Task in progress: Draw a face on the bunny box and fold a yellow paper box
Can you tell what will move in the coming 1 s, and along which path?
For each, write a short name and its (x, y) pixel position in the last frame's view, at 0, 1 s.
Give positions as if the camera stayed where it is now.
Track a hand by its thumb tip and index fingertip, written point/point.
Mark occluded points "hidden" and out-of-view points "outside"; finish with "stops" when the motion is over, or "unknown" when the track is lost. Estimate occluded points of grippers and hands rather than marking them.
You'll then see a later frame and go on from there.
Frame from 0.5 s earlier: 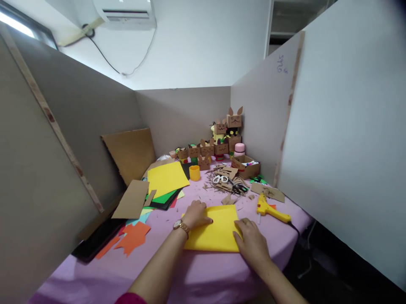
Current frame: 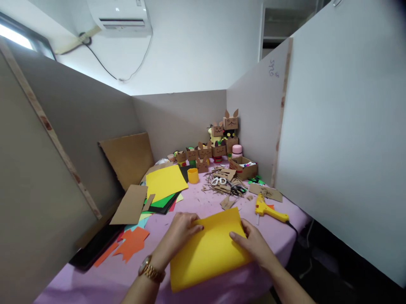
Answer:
yellow paper sheet: (210, 249) (218, 271)
left hand: (203, 226)/(200, 229) (178, 257)/(166, 234)
right hand: (230, 231)/(229, 221) (245, 252)/(239, 246)

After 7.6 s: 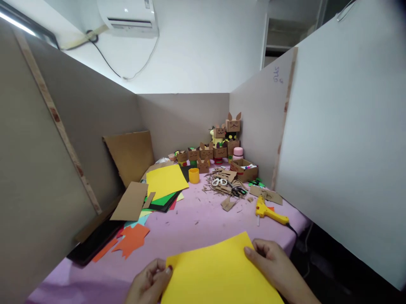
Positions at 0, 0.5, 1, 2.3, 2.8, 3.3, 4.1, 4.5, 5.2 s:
yellow paper sheet: (216, 279) (222, 293) (221, 283) (211, 247) (213, 248) (211, 248) stops
right hand: (244, 249)/(258, 262) (251, 271)/(267, 286) (248, 255)/(261, 269) (229, 228)/(235, 231) (230, 229)/(236, 229) (208, 247)/(209, 227) (244, 284)/(242, 249) (244, 280)/(232, 262) (247, 294)/(227, 259)

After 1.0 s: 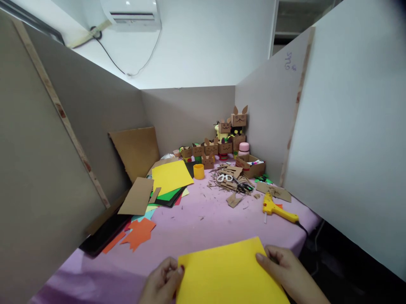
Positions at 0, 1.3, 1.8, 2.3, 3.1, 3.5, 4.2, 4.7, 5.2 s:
yellow paper sheet: (226, 279) (216, 242) (218, 243) (216, 243) (216, 244) (216, 244) (214, 242) (215, 246) (214, 246)
right hand: (254, 251)/(267, 266) (234, 224)/(241, 226) (235, 224)/(241, 225) (213, 242)/(214, 223) (250, 280)/(248, 245) (250, 277)/(237, 258) (253, 290)/(232, 254) (250, 287)/(232, 255) (245, 285)/(231, 255)

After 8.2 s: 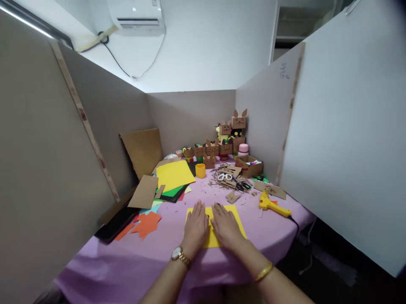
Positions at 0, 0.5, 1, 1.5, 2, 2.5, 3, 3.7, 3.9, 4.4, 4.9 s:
yellow paper sheet: (212, 225) (215, 226) (214, 225) (213, 220) (134, 193) (141, 200) (158, 190) (205, 213) (211, 234) stops
left hand: (206, 220)/(205, 208) (198, 223)/(194, 213) (202, 228)/(195, 215) (208, 235)/(216, 230) (136, 206)/(142, 205) (142, 214)/(146, 212) (157, 208)/(160, 206) (196, 237)/(206, 226) (214, 256)/(216, 240) (199, 234)/(190, 220) (198, 224)/(190, 213)
right hand: (213, 222)/(212, 209) (229, 221)/(234, 209) (221, 248)/(223, 223) (234, 232)/(231, 234) (164, 221)/(163, 220) (191, 232)/(189, 224) (203, 223)/(198, 211) (240, 189)/(237, 183) (223, 211)/(220, 200) (227, 224)/(230, 210) (224, 222)/(228, 210)

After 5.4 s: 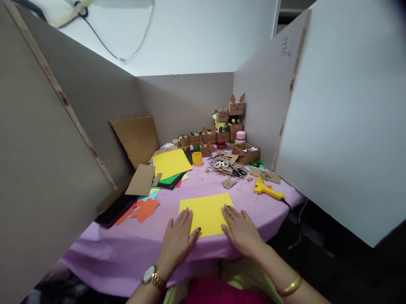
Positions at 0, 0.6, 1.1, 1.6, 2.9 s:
yellow paper sheet: (207, 215) (206, 216) (207, 213) (210, 219) (214, 220)
left hand: (198, 229)/(193, 213) (188, 246)/(194, 231) (180, 238)/(192, 234) (195, 245)/(205, 238) (186, 237)/(192, 236)
right hand: (222, 226)/(221, 210) (232, 239)/(227, 222) (222, 234)/(216, 225) (228, 237)/(219, 233) (243, 226)/(237, 229)

